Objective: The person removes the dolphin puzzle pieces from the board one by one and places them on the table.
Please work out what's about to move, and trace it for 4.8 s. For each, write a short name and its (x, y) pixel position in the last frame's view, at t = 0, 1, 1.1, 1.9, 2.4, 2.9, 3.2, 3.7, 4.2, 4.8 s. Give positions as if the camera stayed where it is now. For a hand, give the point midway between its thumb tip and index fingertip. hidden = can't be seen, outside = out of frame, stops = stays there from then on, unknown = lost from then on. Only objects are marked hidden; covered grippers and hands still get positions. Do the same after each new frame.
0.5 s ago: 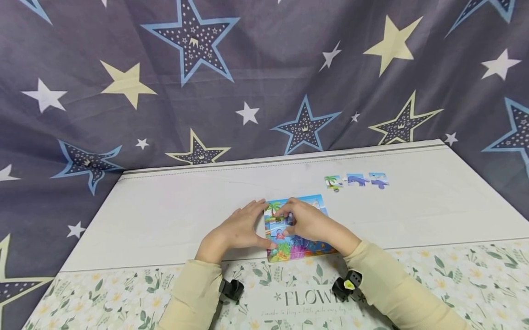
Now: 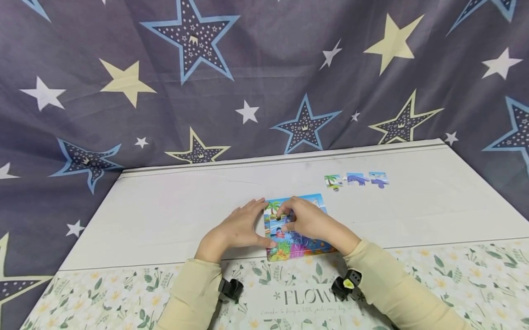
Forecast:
blue shoreline puzzle piece: (277, 223) (279, 221) (279, 221) (298, 204) (319, 191) (334, 190) (337, 193) (337, 198) stops
right hand: (274, 223) (278, 217) (278, 216) (298, 198) (318, 187) (330, 182) (332, 186) (334, 192) (334, 192) (327, 188)

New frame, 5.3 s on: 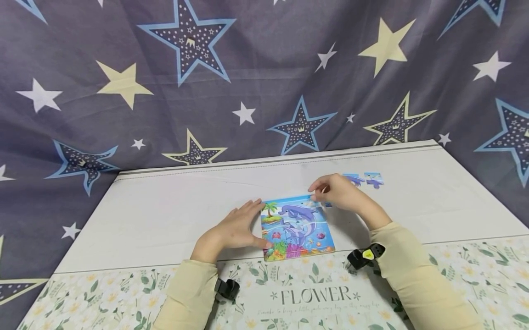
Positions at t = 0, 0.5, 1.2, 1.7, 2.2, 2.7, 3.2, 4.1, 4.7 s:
right hand: (305, 194) (291, 206) (285, 219) (284, 220) (284, 219) stops

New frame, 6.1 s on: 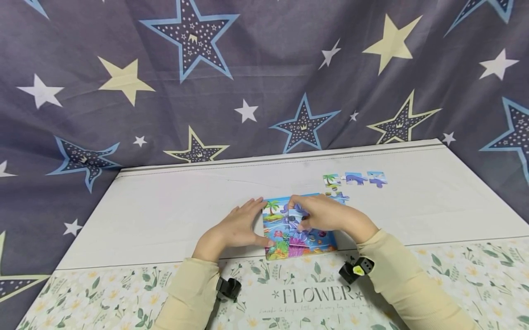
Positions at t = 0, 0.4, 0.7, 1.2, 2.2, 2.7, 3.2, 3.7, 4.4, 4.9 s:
dolphin body puzzle piece: (295, 217) (294, 219) (293, 217) (292, 215) (310, 195) (329, 189) (349, 184) (357, 189) (358, 195) (357, 196)
right hand: (288, 220) (287, 222) (285, 220) (284, 215) (301, 196) (319, 187) (340, 180) (349, 185) stops

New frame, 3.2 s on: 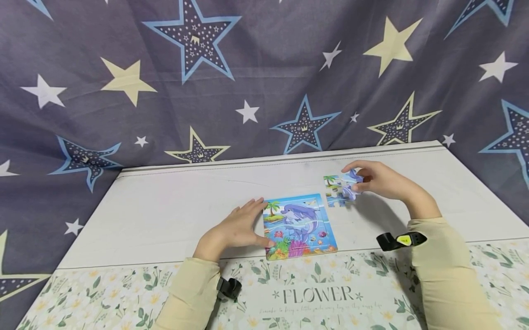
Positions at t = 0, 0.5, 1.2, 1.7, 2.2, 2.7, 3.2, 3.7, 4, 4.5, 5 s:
dolphin body puzzle piece: (350, 184) (358, 189) (358, 196) stops
right hand: (340, 181) (349, 186) (351, 191) (350, 190) (334, 186) (316, 196) (307, 211) (304, 221) stops

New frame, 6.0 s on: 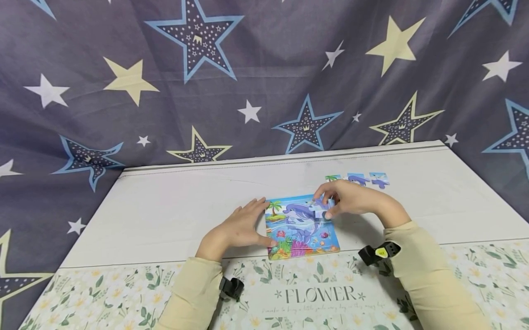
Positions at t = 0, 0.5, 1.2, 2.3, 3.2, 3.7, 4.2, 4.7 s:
blue water splash puzzle piece: (321, 209) (339, 193) (361, 184) (383, 193) (385, 194) stops
right hand: (314, 208) (331, 192) (359, 180) (376, 191) (375, 190) (359, 185) (332, 189) (307, 201)

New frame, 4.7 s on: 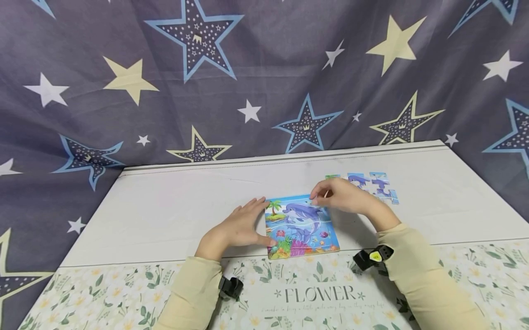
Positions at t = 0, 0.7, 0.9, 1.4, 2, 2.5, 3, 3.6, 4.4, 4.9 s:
green coral puzzle piece: (282, 241) (282, 241) (282, 241) (282, 241) (282, 241) (280, 239) (279, 236) (279, 239) (280, 236) (289, 231)
right hand: (307, 200) (286, 221) (283, 226) (277, 233) (274, 238) (275, 238) (275, 234) (269, 232) (270, 230) (280, 222)

